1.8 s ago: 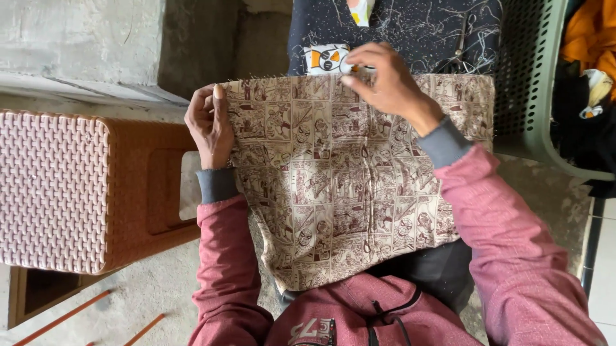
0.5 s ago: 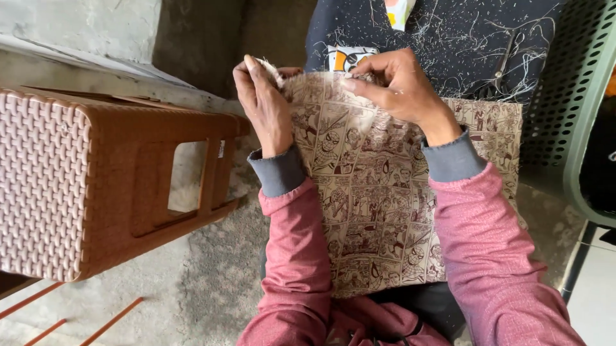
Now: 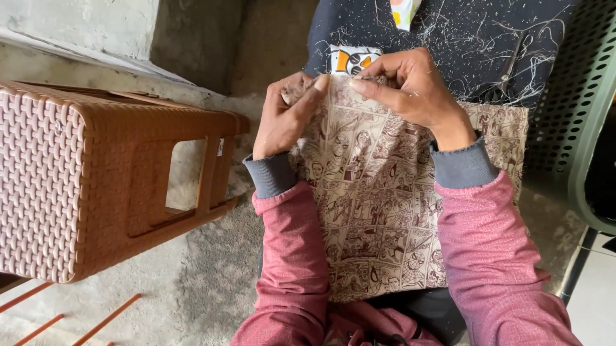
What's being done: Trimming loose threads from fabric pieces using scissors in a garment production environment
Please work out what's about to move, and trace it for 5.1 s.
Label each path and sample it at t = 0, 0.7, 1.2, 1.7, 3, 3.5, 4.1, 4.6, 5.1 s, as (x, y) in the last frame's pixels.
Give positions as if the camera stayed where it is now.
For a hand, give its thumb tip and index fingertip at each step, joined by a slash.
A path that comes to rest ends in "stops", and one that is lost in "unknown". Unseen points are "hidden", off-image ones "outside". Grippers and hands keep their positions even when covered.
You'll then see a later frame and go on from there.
left hand: (325, 80)/(322, 101) (354, 103)/(325, 87) (360, 106)/(324, 90) (359, 103)/(325, 88) (352, 92)/(318, 85) (344, 84)/(318, 82) (337, 84)/(323, 60) (351, 95)/(340, 111) (360, 88)/(344, 85)
right hand: (355, 87)/(357, 94) (359, 83)/(382, 104) (343, 83)/(346, 92) (360, 57)/(357, 59) (369, 63)/(376, 72) (368, 71)/(368, 68) (360, 96)/(361, 66) (368, 98)/(369, 66) (369, 96)/(374, 64)

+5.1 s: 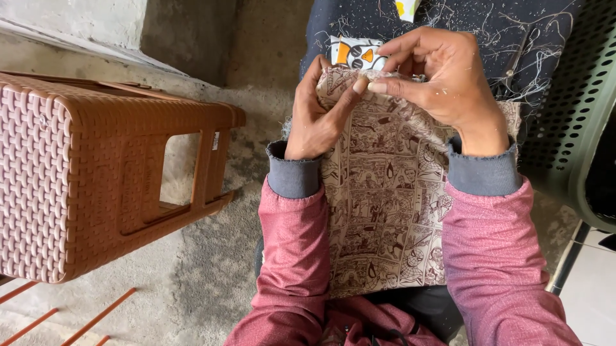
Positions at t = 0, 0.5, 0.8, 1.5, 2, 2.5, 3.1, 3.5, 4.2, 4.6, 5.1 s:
beige comic-print fabric: (385, 187) (386, 188) (385, 188) (386, 189) (388, 189) (388, 189) (390, 191) (392, 190) (404, 190) (410, 183) (410, 192)
left hand: (364, 82)/(346, 79) (372, 93)/(355, 85) (386, 96)/(361, 78) (388, 98)/(360, 86) (392, 101)/(364, 85) (393, 101)/(371, 79) (397, 111)/(375, 84) (382, 95)/(371, 74) (360, 80)/(334, 86) (366, 74)/(342, 96) (359, 72)/(342, 68)
right hand: (372, 91)/(378, 56) (356, 92)/(358, 85) (366, 67)/(367, 72) (363, 74)/(370, 83) (378, 48)/(381, 56) (418, 10)/(415, 25) outside/(458, 16) outside/(480, 4) (443, 108)/(442, 106) (467, 69)/(477, 74) (462, 84)/(461, 90)

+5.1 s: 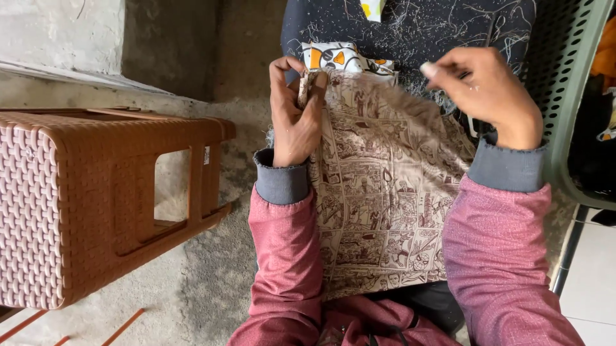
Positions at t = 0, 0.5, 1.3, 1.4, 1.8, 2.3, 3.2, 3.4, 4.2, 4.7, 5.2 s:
beige comic-print fabric: (385, 187) (391, 190) (389, 193) (390, 194) (380, 193) (373, 190) (379, 181) stops
small black thread snips: (472, 125) (470, 115) (535, 116) (553, 108) (433, 58) (440, 73) (462, 75) (455, 78) (412, 107) stops
left hand: (322, 77)/(306, 75) (325, 77)/(321, 71) (325, 79)/(322, 76) (328, 82)/(326, 79) (347, 95)/(342, 89) (349, 105)/(353, 100) (377, 96)/(367, 89) (380, 96)/(365, 93) (383, 102)/(366, 95) (381, 104)/(366, 100) (384, 107)/(370, 98)
right hand: (429, 78)/(429, 83) (460, 110)/(480, 108) (530, 116)/(529, 107) (554, 102)/(554, 100) (411, 75)/(427, 91) (381, 109)/(428, 98) (391, 99)/(442, 100) (399, 96)/(434, 98) (399, 103)/(411, 124) stops

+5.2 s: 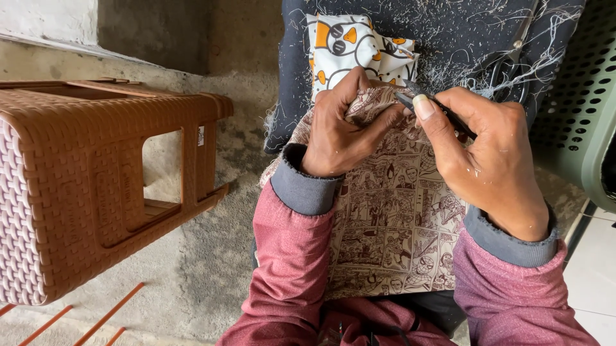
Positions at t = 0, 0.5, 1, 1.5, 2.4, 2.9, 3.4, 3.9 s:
beige comic-print fabric: (388, 197) (389, 197) (392, 196) (391, 198) (394, 199) (395, 202) (399, 206) (402, 210)
small black thread snips: (437, 110) (447, 96) (510, 52) (509, 62) (567, 39) (600, 48) (610, 59) hidden
left hand: (402, 106)/(387, 94) (403, 107)/(358, 58) (398, 103)/(351, 61) (402, 110)/(382, 93) (411, 117)/(385, 89) (405, 115)/(377, 92) (399, 112)/(376, 88) (399, 122)/(375, 98)
right hand: (418, 106)/(431, 134) (436, 89)/(431, 115) (475, 53)/(479, 90) (399, 90)/(469, 110) (500, 35)/(539, 60) (569, 8)/(594, 29) (604, 4)/outside unknown

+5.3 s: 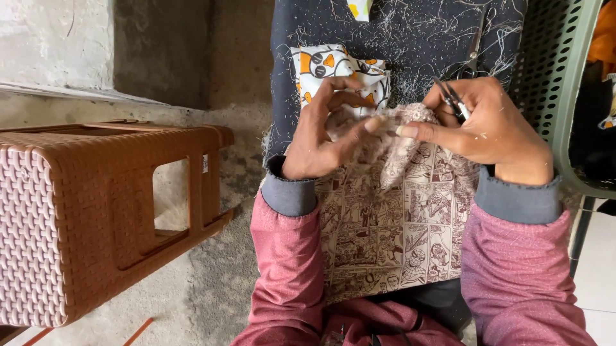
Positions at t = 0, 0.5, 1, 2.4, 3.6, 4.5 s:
beige comic-print fabric: (387, 205) (387, 208) (389, 208) (387, 209) (395, 194) (398, 195)
small black thread snips: (454, 102) (451, 100) (472, 87) (531, 45) (515, 92) (519, 115)
left hand: (377, 123)/(361, 92) (377, 119)/(382, 125) (404, 148)/(391, 138) (391, 141)/(368, 128) (354, 103)/(318, 117) (321, 86)/(314, 85)
right hand: (406, 133)/(439, 132) (402, 129)/(410, 127) (427, 117)/(426, 128) (517, 20)/(506, 59) (453, 111)/(461, 102) (463, 142)/(462, 132)

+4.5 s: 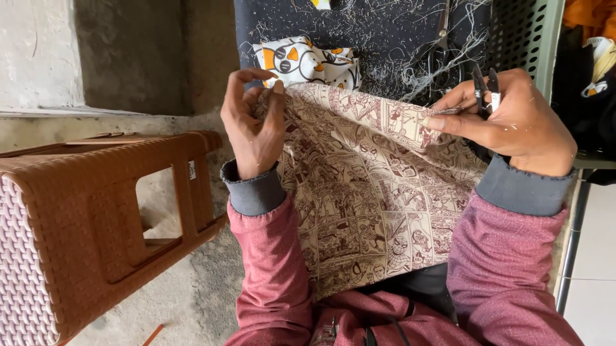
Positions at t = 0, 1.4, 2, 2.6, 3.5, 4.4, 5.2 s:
beige comic-print fabric: (371, 187) (361, 198) (361, 197) (366, 194) (366, 209) (349, 287) (337, 313)
small black thread snips: (486, 93) (462, 100) (466, 95) (489, 88) (485, 104) (500, 260) (484, 287)
left hand: (279, 83)/(271, 83) (398, 136)/(401, 129) (384, 121)/(383, 124) (351, 97)/(353, 100) (386, 148)/(373, 149) (402, 261)/(370, 265) (428, 305)/(403, 204)
right hand: (432, 126)/(432, 116) (410, 125)/(405, 125) (414, 120)/(409, 118) (435, 110)/(430, 105) (421, 125)/(421, 122) (426, 250)/(428, 247) (410, 289)/(415, 290)

